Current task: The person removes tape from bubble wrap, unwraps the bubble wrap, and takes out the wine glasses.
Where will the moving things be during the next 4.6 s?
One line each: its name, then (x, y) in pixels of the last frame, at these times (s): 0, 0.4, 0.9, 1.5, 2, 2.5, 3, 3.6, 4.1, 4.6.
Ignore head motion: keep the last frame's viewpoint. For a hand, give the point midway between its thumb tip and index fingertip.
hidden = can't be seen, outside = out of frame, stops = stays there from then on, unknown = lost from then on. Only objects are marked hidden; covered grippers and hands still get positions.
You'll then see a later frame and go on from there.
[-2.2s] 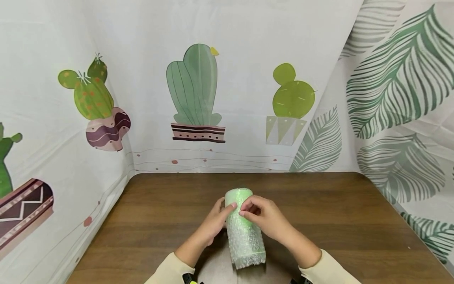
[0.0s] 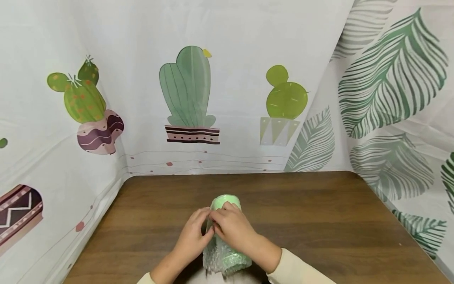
right hand: (212, 224) (216, 224) (216, 226) (215, 227) (217, 228) (219, 227) (222, 227) (226, 226) (227, 225) (230, 223)

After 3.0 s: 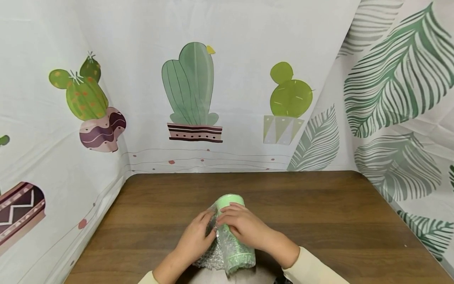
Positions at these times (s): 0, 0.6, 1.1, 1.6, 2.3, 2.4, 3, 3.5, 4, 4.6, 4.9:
green plastic wine glass: (235, 225) (237, 224) (238, 224) (240, 224) (240, 223) (240, 223) (240, 223) (241, 223) (244, 223) stops
right hand: (224, 226) (228, 225) (230, 224) (233, 223) (230, 223) (229, 222) (227, 222) (229, 221) (233, 221) (233, 219) (235, 218)

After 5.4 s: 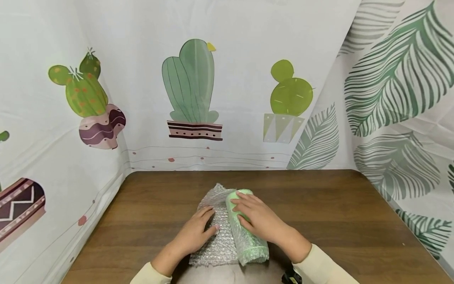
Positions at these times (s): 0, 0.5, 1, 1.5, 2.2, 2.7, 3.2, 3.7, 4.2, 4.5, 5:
green plastic wine glass: (246, 219) (248, 218) (249, 218) (252, 218) (253, 218) (254, 217) stops
right hand: (236, 216) (236, 214) (238, 214) (239, 214) (241, 213) (241, 212) (242, 211) (242, 209) stops

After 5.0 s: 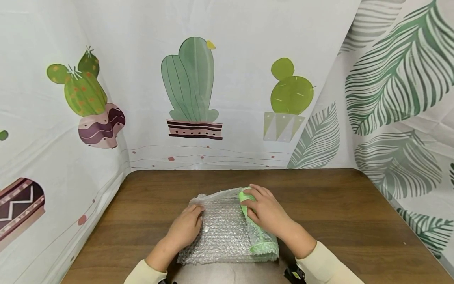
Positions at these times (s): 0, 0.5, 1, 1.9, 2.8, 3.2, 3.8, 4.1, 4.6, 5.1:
clear bubble wrap sheet: (226, 226) (226, 226) (225, 225) (224, 225) (222, 225) (221, 224) (221, 224) (219, 223) stops
left hand: (203, 214) (202, 213) (202, 213) (199, 212) (194, 208) (193, 209) (192, 209) (190, 208) (187, 207) (184, 207)

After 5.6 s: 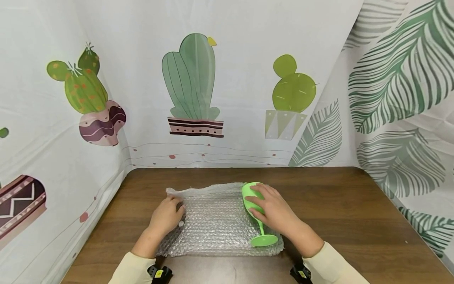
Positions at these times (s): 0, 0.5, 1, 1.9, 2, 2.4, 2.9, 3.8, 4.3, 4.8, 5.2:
green plastic wine glass: (256, 208) (256, 208) (257, 208) (259, 208) (259, 208) (261, 208) (262, 208) (263, 207) (265, 207) stops
clear bubble wrap sheet: (217, 220) (216, 220) (216, 220) (214, 219) (214, 220) (213, 219) (211, 219) (209, 217) stops
left hand: (183, 204) (181, 203) (180, 203) (178, 202) (177, 202) (176, 202) (174, 202) stops
right hand: (249, 205) (250, 204) (252, 203) (254, 202) (254, 202) (255, 201) (256, 199) (260, 197) (265, 198) (270, 201) (275, 204)

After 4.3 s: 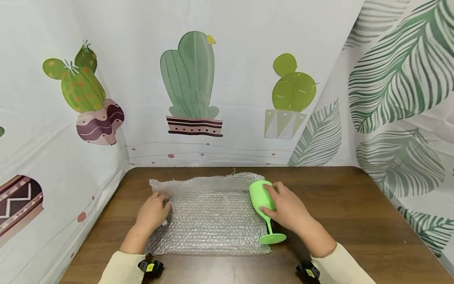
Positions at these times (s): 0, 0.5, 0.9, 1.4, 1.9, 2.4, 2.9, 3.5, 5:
green plastic wine glass: (264, 207) (265, 207) (267, 207) (269, 206) (271, 206) (270, 204) (276, 195) (289, 179) (294, 176)
right hand: (264, 198) (269, 200) (274, 204) (277, 206) (280, 206) (281, 207) (281, 212) (289, 197) (291, 187)

